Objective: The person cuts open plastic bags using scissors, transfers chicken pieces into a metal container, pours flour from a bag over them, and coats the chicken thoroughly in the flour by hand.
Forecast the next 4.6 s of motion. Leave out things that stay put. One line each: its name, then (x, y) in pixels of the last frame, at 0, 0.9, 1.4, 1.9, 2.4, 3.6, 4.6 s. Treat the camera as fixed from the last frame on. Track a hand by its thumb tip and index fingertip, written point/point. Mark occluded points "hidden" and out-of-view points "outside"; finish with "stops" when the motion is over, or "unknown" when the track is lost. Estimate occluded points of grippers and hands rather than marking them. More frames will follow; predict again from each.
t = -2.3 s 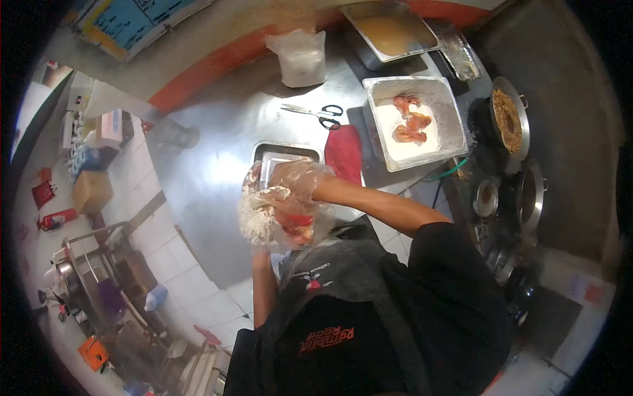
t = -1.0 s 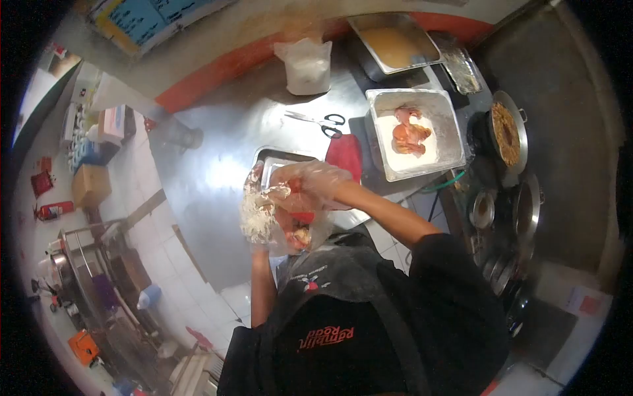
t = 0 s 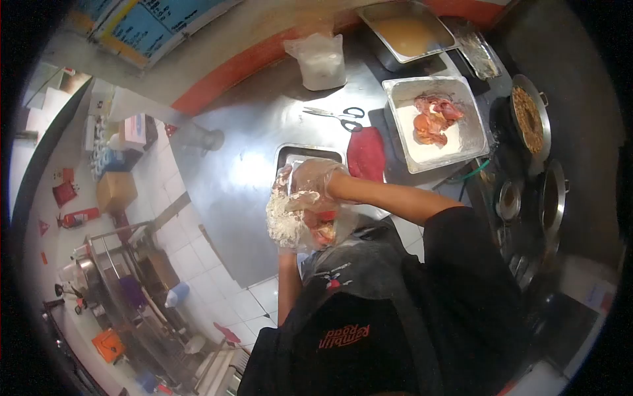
red-printed plastic chicken bag: (316, 206) (319, 195) (327, 208) (338, 191) (337, 192) hidden (330, 197)
shallow steel tray: (309, 172) (309, 172) hidden hidden hidden (307, 189) (307, 189)
right hand: (316, 187)/(316, 185) (340, 179)/(331, 170) (309, 197)/(310, 188) (372, 174)/(369, 165) (362, 178)/(353, 172) (383, 177)/(379, 170) (462, 122)/(434, 93)

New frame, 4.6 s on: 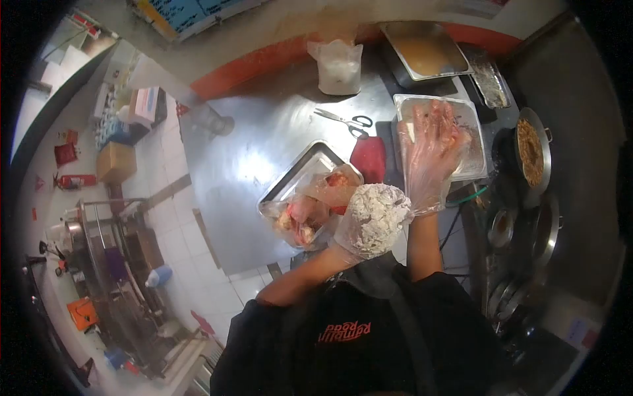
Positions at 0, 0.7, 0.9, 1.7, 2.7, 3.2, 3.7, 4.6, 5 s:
red-printed plastic chicken bag: (334, 188) (331, 199) (333, 191) (377, 149) (412, 115) (429, 98) (448, 106) (171, 239) (203, 249)
left hand: (401, 220)/(404, 207) (296, 202)/(291, 189) (298, 200)/(292, 190) (327, 147)/(324, 143) unknown
right hand: (464, 135)/(442, 107) (325, 197)/(325, 191) (334, 179)/(330, 178) (390, 139)/(383, 131) (504, 125)/(497, 113) (454, 95)/(441, 82) (455, 100)/(448, 89) (457, 155)/(467, 118) (430, 177)/(450, 136)

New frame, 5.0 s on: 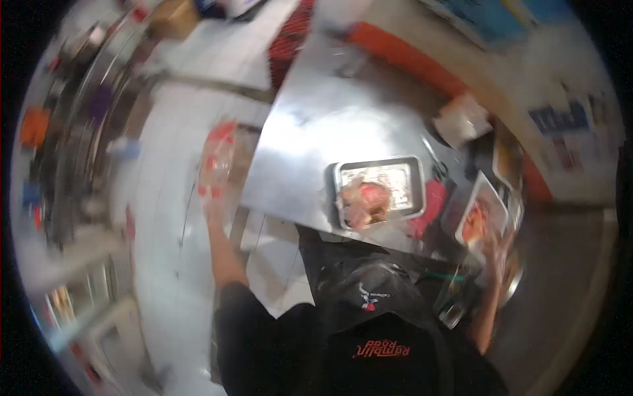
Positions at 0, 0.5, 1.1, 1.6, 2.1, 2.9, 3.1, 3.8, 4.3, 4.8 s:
red-printed plastic chicken bag: (218, 158) (239, 145) hidden hidden hidden hidden hidden hidden hidden hidden
deep steel pan of flour: (481, 218) (481, 221) (462, 222) (473, 221) (465, 220) (474, 224) stops
clear plastic bag of flour: (462, 121) (462, 121) (462, 121) (462, 121) (462, 121) (462, 121) (468, 134) (480, 174) (483, 203) (502, 195)
foil-lined tray: (518, 206) (518, 206) (518, 206) (517, 204) (512, 225) (509, 237) stops
left hand: (219, 196)/(212, 189) (217, 174)/(207, 162) (481, 195)/(475, 185) (481, 204)/(475, 203) (462, 215)/(457, 210) (442, 215)/(438, 204) (434, 224)/(429, 213) (497, 187)/(492, 161) (510, 223)/(515, 197) (523, 221)/(527, 198)
right hand: (489, 243)/(511, 226) (508, 241)/(509, 242) (506, 218)/(505, 213) (508, 224)/(504, 223) (504, 252)/(500, 252) (518, 166)/(523, 157) (487, 122)/(488, 116) (528, 195)/(526, 188) (506, 230)/(507, 225) (524, 223)/(526, 217)

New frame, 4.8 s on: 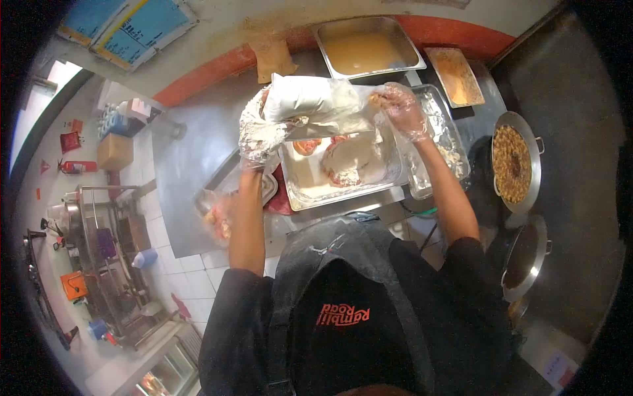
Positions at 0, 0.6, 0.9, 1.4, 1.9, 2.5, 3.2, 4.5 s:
clear plastic bag of flour: (309, 102) (251, 116) (270, 117) (249, 69) (268, 73) stops
pile of raw chicken pieces: (343, 161) (343, 161) (343, 161) (343, 161) (343, 161) (340, 147) (331, 151) (345, 161)
left hand: (302, 119)/(278, 88) (239, 133)/(217, 108) (245, 136)/(252, 126) (226, 92)/(246, 88) (252, 137)/(259, 131) (311, 167)/(306, 154) (368, 193)/(376, 182) (343, 191)/(346, 182)
right hand: (379, 99)/(375, 89) (312, 100)/(310, 94) (249, 81)/(252, 73) (214, 48)/(215, 47) (328, 107)/(330, 102) (317, 171)/(311, 146) (350, 145)/(346, 122) (351, 178)/(351, 154)

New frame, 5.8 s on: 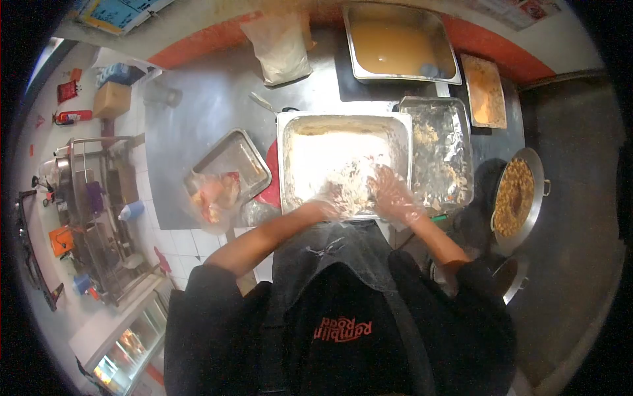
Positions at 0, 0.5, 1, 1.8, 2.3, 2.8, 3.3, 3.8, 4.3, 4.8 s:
pile of raw chicken pieces: (353, 183) (355, 179) (348, 184) (344, 168) (347, 172) (349, 170) (343, 177) (344, 164) stops
left hand: (355, 201)/(358, 191) (344, 193)/(351, 177) (333, 186)/(334, 164) (334, 160)/(332, 144) (331, 172)/(329, 161) (331, 158)/(333, 151) (331, 172)/(327, 162) (337, 152)/(336, 139) (330, 158)/(330, 150) (331, 157)/(332, 153)
right hand: (363, 200)/(368, 175) (369, 188)/(369, 171) (366, 157)/(368, 159) (353, 173)/(351, 164) (374, 175)/(376, 178) (369, 157)/(371, 161) (366, 175)/(372, 173) (361, 145)/(369, 136) (360, 160)/(359, 150) (366, 150)/(373, 154)

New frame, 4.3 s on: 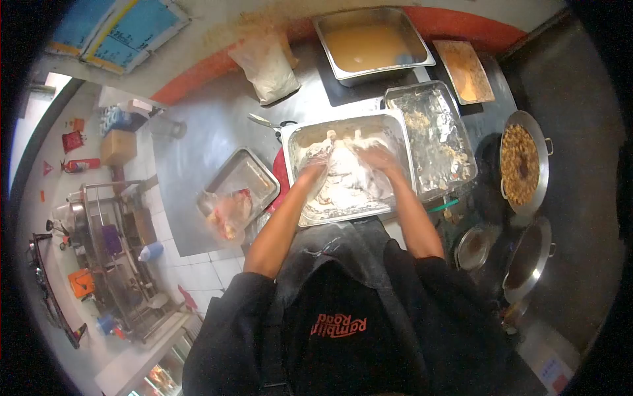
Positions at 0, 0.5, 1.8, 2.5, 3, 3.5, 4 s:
left hand: (331, 158)/(330, 152) (331, 158)/(332, 155) (331, 170)/(333, 166) (326, 165)/(332, 164) (332, 174)/(335, 169) (333, 168)/(337, 162) (321, 168)/(330, 162)
right hand: (358, 154)/(356, 146) (362, 143)/(370, 148) (357, 176)/(356, 163) (365, 175)/(369, 177) (346, 183)/(351, 176) (342, 187)/(345, 180) (351, 168)/(349, 170)

